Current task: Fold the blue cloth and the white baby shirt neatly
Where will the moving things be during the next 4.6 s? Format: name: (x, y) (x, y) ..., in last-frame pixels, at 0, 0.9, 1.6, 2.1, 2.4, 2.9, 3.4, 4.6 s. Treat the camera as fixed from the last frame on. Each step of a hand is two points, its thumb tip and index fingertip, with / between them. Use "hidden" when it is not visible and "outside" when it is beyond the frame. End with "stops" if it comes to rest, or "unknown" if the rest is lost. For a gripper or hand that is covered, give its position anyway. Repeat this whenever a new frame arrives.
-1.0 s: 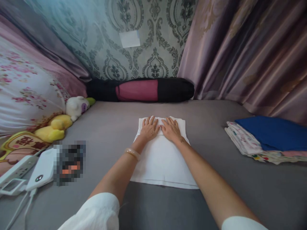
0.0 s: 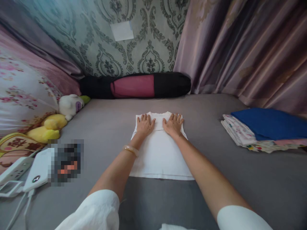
left hand: (154, 120)/(149, 115) (134, 134)/(132, 136) (135, 133)/(134, 133) (135, 136)/(130, 136) (134, 155)/(129, 152) (127, 166)/(130, 163) (123, 167)/(126, 160) (138, 137)/(136, 130)
right hand: (165, 119)/(174, 114) (184, 134)/(185, 135) (184, 135)/(183, 137) (186, 137)/(187, 135) (189, 154)/(189, 150) (195, 173)/(191, 170) (203, 170)/(197, 163) (184, 149)/(186, 133)

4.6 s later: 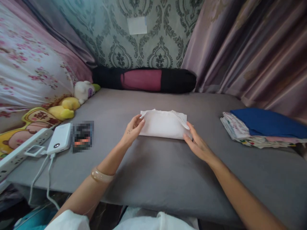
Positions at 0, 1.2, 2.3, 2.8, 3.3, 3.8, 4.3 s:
left hand: (145, 120)/(143, 115) (154, 121)/(148, 113) (162, 121)/(161, 116) (156, 119)/(154, 115) (156, 118)/(155, 116) (161, 119)/(161, 114) (162, 120)/(159, 115)
right hand: (184, 134)/(187, 123) (179, 125)/(184, 117) (165, 122)/(165, 116) (159, 120)/(159, 113) (162, 119)/(163, 113) (163, 120)/(163, 114) (166, 120)/(167, 114)

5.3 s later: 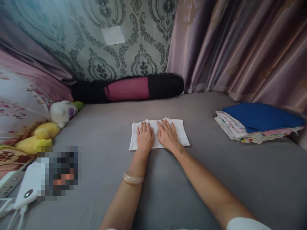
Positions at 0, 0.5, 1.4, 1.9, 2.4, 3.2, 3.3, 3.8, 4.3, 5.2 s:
left hand: (152, 130)/(149, 124) (157, 132)/(151, 125) (149, 129)/(140, 125) (145, 128)/(138, 125) (140, 128)/(136, 124) (129, 123)/(132, 123) (123, 123)/(128, 124) (114, 131)/(117, 129) (114, 132)/(116, 129) (114, 132)/(114, 130)
right hand: (159, 131)/(158, 122) (162, 130)/(162, 123) (168, 128)/(172, 121) (171, 126)/(176, 120) (177, 125)/(180, 120) (156, 133)/(157, 125) (156, 133)/(157, 125) (145, 132)/(148, 123) (140, 130)/(144, 123) (134, 133)/(137, 125)

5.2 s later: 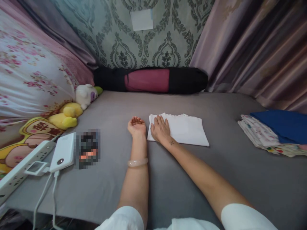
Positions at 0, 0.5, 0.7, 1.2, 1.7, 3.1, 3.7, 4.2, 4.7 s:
left hand: (133, 120)/(133, 118) (129, 119)/(130, 118) (129, 119)/(129, 118) (147, 113)/(149, 112) (160, 122)/(162, 117) (167, 125)/(165, 120) (177, 129)/(173, 121) (166, 120)/(163, 118) (160, 118)/(158, 116)
right hand: (152, 124)/(155, 117) (148, 127)/(151, 119) (146, 125)/(149, 117) (155, 121)/(156, 114) (164, 122)/(164, 116) (189, 124)/(193, 118) (186, 128)/(191, 121) (194, 120)/(192, 120) (193, 119)/(191, 118)

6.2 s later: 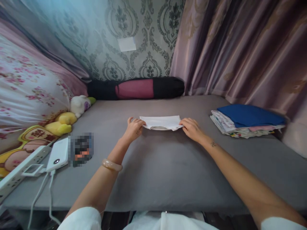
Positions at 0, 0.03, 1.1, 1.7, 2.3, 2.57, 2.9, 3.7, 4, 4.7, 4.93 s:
left hand: (140, 127)/(146, 126) (140, 128)/(146, 127) (159, 123)/(158, 118) (156, 123)/(152, 119) (150, 121)/(145, 118) (148, 122)/(145, 118) (145, 123)/(145, 119) (131, 117)/(133, 118) (128, 119)/(130, 118) (127, 120)/(128, 119) (127, 120)/(127, 119)
right hand: (184, 126)/(179, 126) (184, 128)/(179, 127) (161, 124)/(160, 119) (165, 123)/(166, 118) (172, 122)/(174, 117) (174, 121)/(176, 117) (175, 122)/(176, 117) (154, 123)/(157, 118) (154, 123)/(157, 118) (148, 123)/(152, 118) (145, 123)/(148, 118)

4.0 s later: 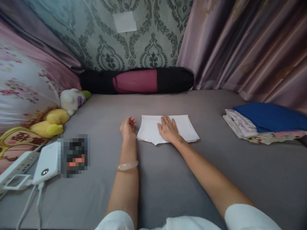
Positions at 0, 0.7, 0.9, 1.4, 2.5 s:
right hand: (159, 124)/(162, 117) (152, 124)/(156, 117) (148, 124)/(152, 117) (146, 125)/(150, 117) (138, 127)/(141, 119)

